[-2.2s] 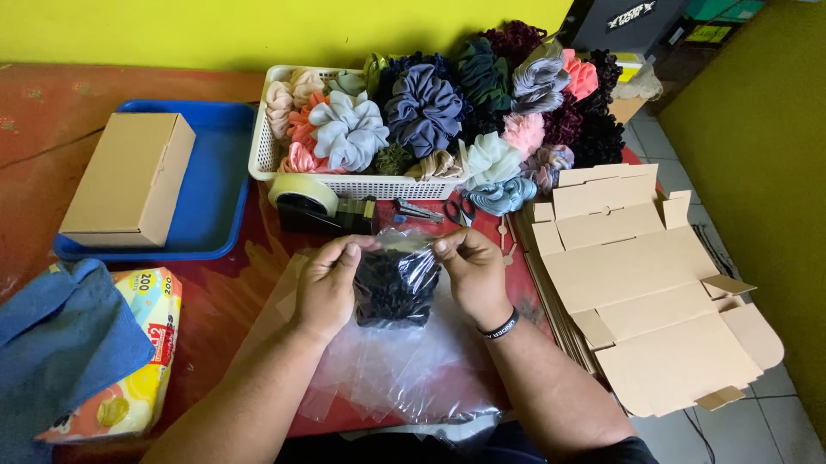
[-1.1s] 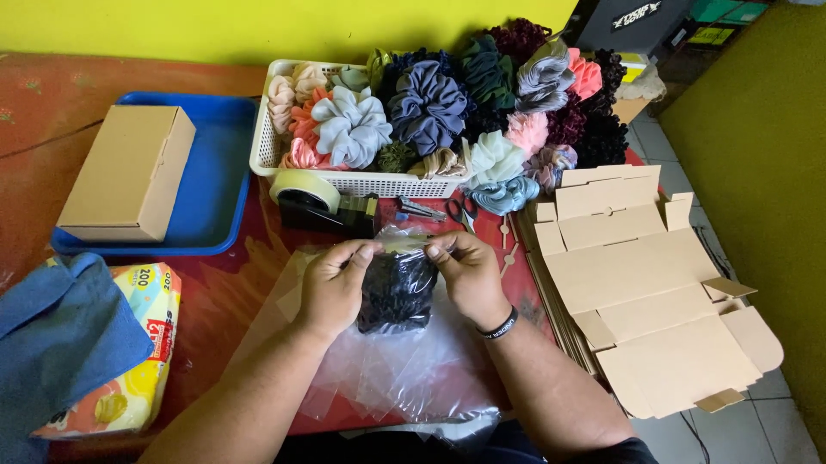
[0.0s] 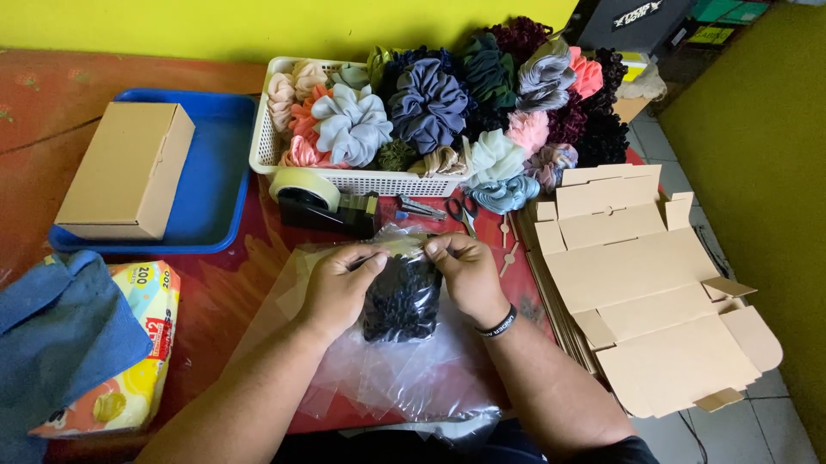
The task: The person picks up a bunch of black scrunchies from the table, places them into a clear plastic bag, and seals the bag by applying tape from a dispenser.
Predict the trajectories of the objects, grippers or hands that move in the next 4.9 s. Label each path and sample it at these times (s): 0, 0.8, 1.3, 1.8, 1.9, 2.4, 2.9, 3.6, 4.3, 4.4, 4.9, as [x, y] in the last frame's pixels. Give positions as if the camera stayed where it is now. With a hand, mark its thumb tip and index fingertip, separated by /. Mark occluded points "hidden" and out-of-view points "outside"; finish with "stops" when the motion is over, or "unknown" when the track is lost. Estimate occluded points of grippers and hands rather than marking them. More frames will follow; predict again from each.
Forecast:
left hand: [385, 257]/[385, 250] [381, 259]/[385, 251] [388, 263]/[388, 250] [387, 258]/[388, 253] [386, 258]/[386, 255] [372, 249]/[385, 248] [390, 265]/[393, 254] [370, 249]/[379, 241] [366, 258]/[373, 261] [367, 263]/[375, 270] [378, 261]/[368, 257]
right hand: [425, 244]/[422, 248] [403, 264]/[408, 247] [407, 262]/[407, 257] [424, 246]/[419, 256] [428, 244]/[420, 257] [427, 245]/[425, 245] [430, 242]/[427, 239] [433, 241]/[427, 238] [444, 255]/[438, 263] [445, 256]/[438, 266] [425, 255]/[431, 252]

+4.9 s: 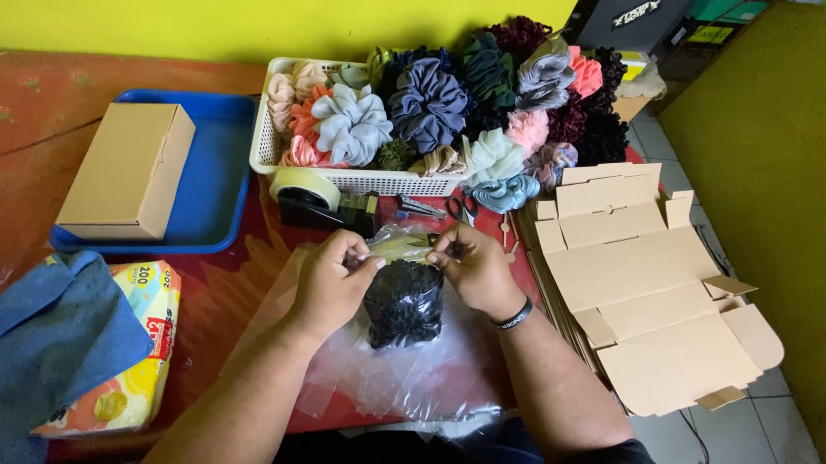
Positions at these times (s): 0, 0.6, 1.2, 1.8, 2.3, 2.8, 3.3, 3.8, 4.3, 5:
clear plastic bag of black scrunchies: [404, 302] [407, 311] [405, 311] [412, 316] [404, 321] [406, 322] [405, 316] [409, 306] [408, 305] [400, 302]
left hand: [379, 260]/[369, 256] [379, 280]/[378, 261] [387, 268]/[391, 267] [389, 281]/[393, 283] [400, 285]/[400, 279] [398, 285]/[396, 285] [388, 276]/[392, 269] [387, 268]/[390, 260] [386, 266]/[390, 258] [383, 262]/[387, 256]
right hand: [426, 254]/[432, 251] [426, 262]/[428, 262] [426, 267]/[426, 263] [427, 274]/[427, 284] [419, 284]/[417, 293] [417, 285]/[412, 280] [432, 255]/[424, 249] [460, 186]/[459, 182] [480, 186]/[476, 186] [405, 259]/[406, 254]

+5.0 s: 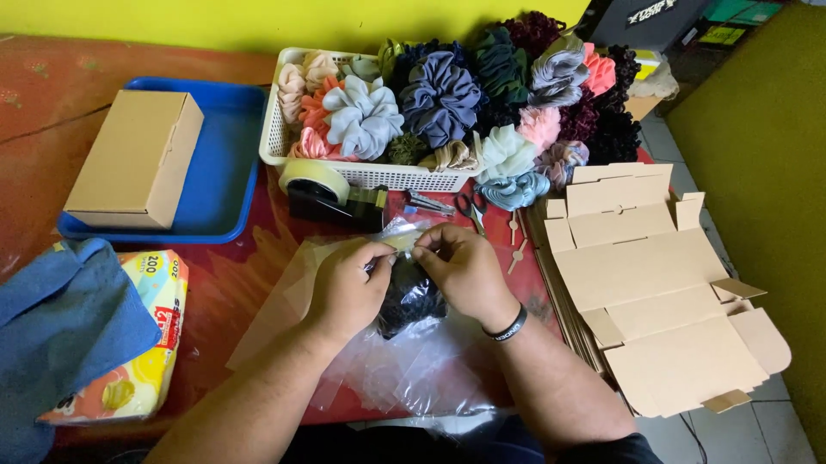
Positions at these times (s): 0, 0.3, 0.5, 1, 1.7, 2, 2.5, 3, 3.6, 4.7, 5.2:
clear plastic bag of black scrunchies: [408, 295] [406, 296] [405, 297] [406, 298] [410, 306] [412, 295] [406, 277] [404, 284] [405, 281] [324, 206] [191, 167]
left hand: [392, 255]/[395, 250] [391, 257]/[395, 252] [393, 258]/[397, 253] [396, 260]/[399, 254] [401, 264]/[405, 261] [394, 260]/[399, 255] [392, 260]/[391, 244] [389, 265]/[391, 262] [390, 264]/[392, 254] [357, 229]/[319, 201] [205, 178]/[154, 146]
right hand: [415, 252]/[415, 248] [409, 253]/[413, 250] [410, 252]/[415, 246] [412, 253]/[416, 248] [416, 261]/[416, 262] [441, 241]/[439, 212] [404, 309]/[404, 253] [407, 315]/[400, 248] [409, 309]/[401, 243] [446, 224]/[450, 195] [437, 230]/[438, 210]

